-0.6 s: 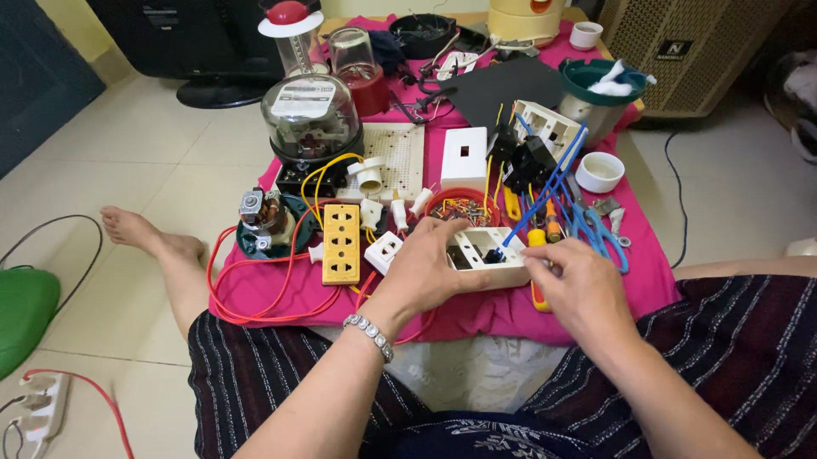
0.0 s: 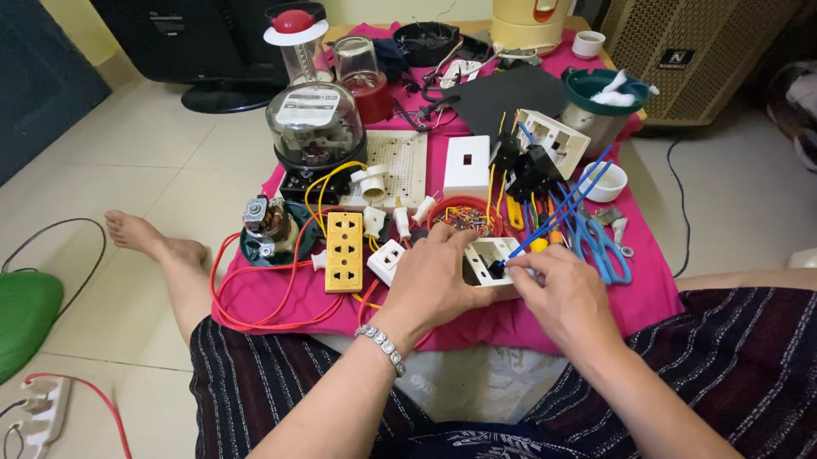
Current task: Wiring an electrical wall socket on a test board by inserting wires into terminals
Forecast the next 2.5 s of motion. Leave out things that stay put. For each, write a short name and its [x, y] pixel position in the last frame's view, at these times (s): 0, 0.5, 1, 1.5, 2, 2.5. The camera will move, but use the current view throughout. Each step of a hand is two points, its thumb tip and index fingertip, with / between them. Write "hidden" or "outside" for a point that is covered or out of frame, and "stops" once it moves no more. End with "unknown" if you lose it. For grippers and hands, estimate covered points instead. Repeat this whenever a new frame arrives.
right hand: [514, 272]/[510, 268] [518, 277]/[510, 271] [545, 276]/[539, 266] [524, 245]/[525, 238] [529, 255]/[531, 246] [529, 260]/[533, 242]

